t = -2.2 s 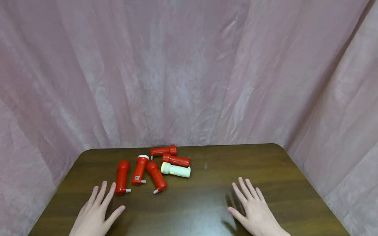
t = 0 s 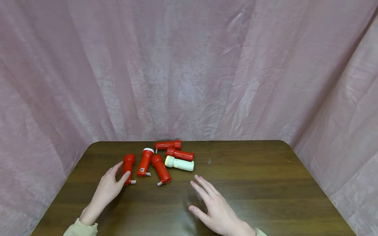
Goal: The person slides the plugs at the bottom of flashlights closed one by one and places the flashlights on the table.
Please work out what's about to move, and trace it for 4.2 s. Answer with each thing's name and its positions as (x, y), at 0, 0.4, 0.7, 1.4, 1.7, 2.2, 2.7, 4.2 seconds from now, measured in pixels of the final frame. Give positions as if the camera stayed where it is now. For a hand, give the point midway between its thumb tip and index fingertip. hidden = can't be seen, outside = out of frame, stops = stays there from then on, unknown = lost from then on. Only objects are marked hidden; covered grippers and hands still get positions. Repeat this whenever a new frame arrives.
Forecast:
red flashlight: (128, 169) (128, 169) (128, 169) (128, 169) (127, 170) (125, 171) (125, 170) (148, 170)
left hand: (125, 167) (125, 164) (126, 165) (126, 165) (126, 165) (124, 167) (124, 166) (146, 166)
right hand: (188, 193) (180, 193) (173, 193) (165, 191) (163, 191) (158, 190) (156, 189) (155, 186)

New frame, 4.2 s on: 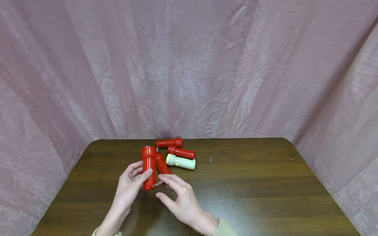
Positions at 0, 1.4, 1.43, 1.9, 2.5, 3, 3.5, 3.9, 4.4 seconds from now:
red flashlight: (149, 168) (157, 169) (157, 169) (158, 171) stops
left hand: (147, 165) (153, 166) (154, 166) (155, 167) (156, 168) stops

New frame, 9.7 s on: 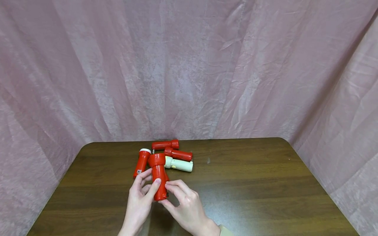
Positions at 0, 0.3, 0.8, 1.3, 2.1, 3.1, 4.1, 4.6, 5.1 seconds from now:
red flashlight: (159, 177) (158, 177) (158, 177) (158, 179) (150, 192) (139, 205) (134, 206) stops
left hand: (156, 174) (156, 174) (155, 173) (155, 175) (147, 187) (138, 198) (135, 200) stops

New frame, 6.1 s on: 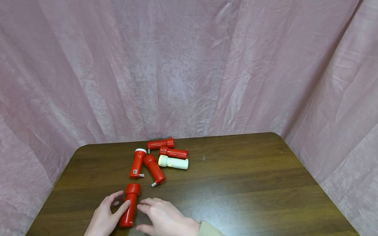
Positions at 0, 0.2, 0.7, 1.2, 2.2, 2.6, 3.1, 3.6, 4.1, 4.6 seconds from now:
left hand: (127, 195) (126, 191) (127, 186) (125, 176) (134, 163) (135, 161) (135, 161) (135, 162) (137, 163) (136, 165)
right hand: (136, 217) (139, 215) (146, 212) (152, 207) (158, 193) (156, 188) (152, 185) (149, 184) (146, 184) (144, 181)

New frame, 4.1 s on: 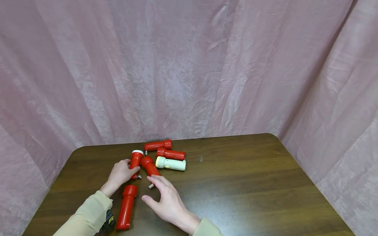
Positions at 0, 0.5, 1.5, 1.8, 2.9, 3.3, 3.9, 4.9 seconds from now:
red flashlight with white rim: (135, 165) (134, 166) (131, 165) (130, 165) (132, 167) (133, 169) (141, 170) (149, 176)
left hand: (134, 165) (133, 166) (131, 163) (130, 164) (132, 165) (134, 167) (139, 166) (150, 172)
right hand: (143, 185) (141, 182) (138, 178) (136, 178) (136, 179) (139, 181) (146, 183) (154, 191)

